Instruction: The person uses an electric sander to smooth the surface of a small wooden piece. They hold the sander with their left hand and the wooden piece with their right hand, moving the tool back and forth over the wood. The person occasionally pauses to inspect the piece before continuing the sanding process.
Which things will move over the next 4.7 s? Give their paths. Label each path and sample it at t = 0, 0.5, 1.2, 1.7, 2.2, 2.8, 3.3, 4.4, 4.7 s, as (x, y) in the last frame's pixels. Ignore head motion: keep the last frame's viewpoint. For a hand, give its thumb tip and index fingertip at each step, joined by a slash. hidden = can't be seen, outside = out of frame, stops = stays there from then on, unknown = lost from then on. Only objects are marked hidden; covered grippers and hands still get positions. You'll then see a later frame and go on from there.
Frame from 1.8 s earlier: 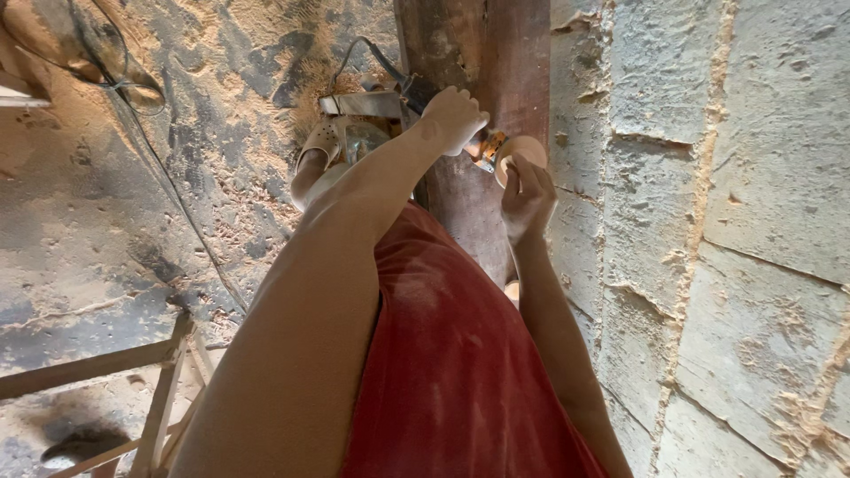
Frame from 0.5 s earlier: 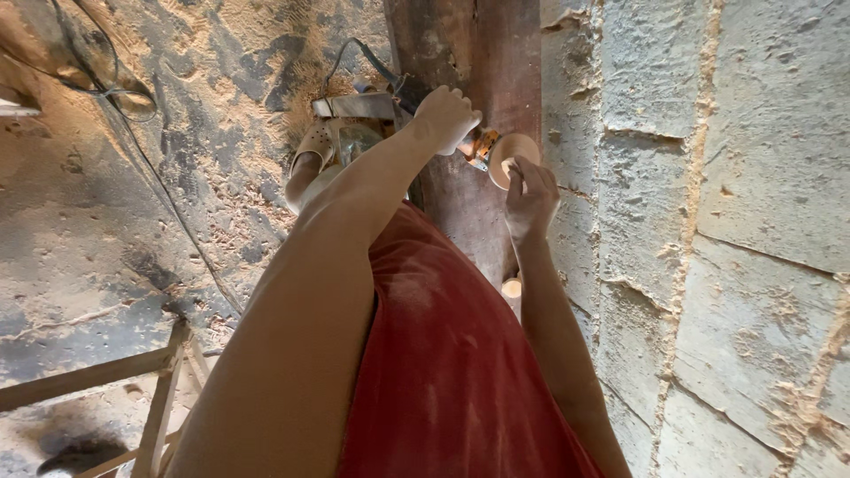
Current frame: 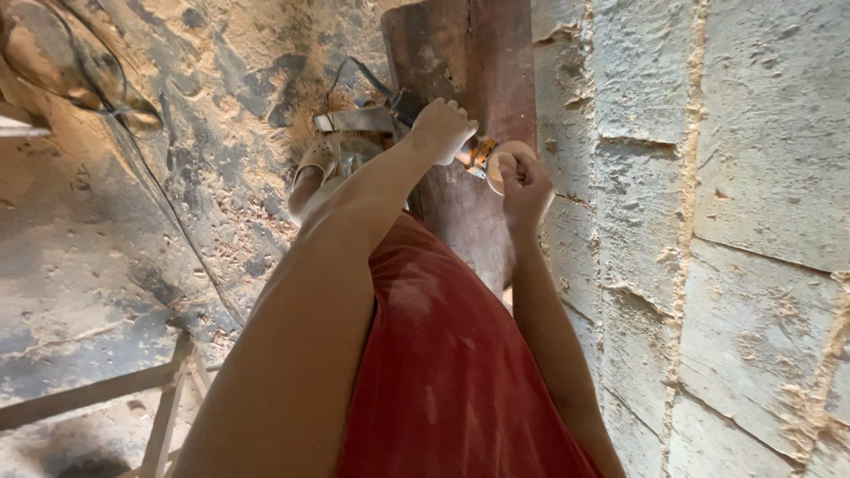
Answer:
small round wooden piece: (506, 163) (509, 178) (503, 176) (517, 179) (512, 180) (518, 191) (509, 173) stops
right hand: (507, 166)/(512, 157) (516, 176)/(518, 169) (508, 175)/(507, 167) (520, 178)/(527, 167) (516, 182)/(514, 171) (522, 187)/(521, 176) (514, 175)/(510, 165) stops

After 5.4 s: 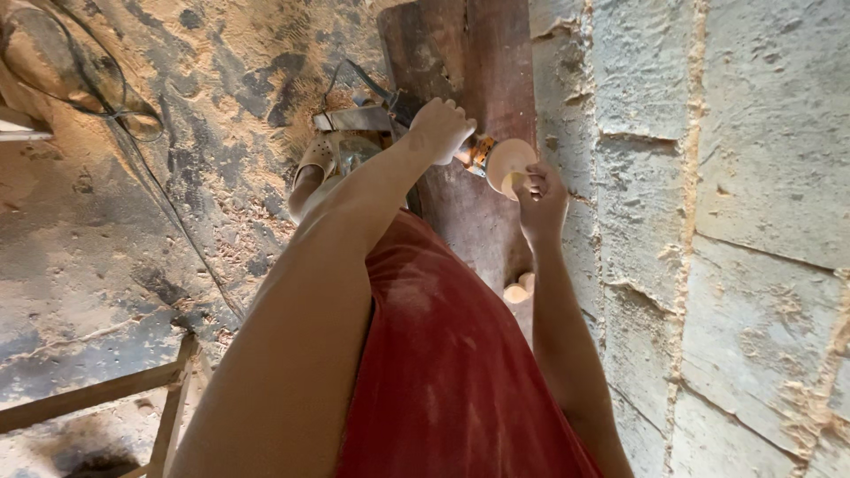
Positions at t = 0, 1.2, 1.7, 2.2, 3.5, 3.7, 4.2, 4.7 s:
small round wooden piece: (519, 183) (505, 164) (513, 183) (507, 176) (520, 179) (513, 180) (512, 169) (512, 167)
right hand: (516, 183)/(525, 172) (505, 161)/(511, 159) (518, 178)/(516, 170) (514, 180)/(505, 168) (519, 177)/(519, 164) (516, 175)/(518, 168) (515, 169)/(518, 163) (513, 164)/(524, 160)

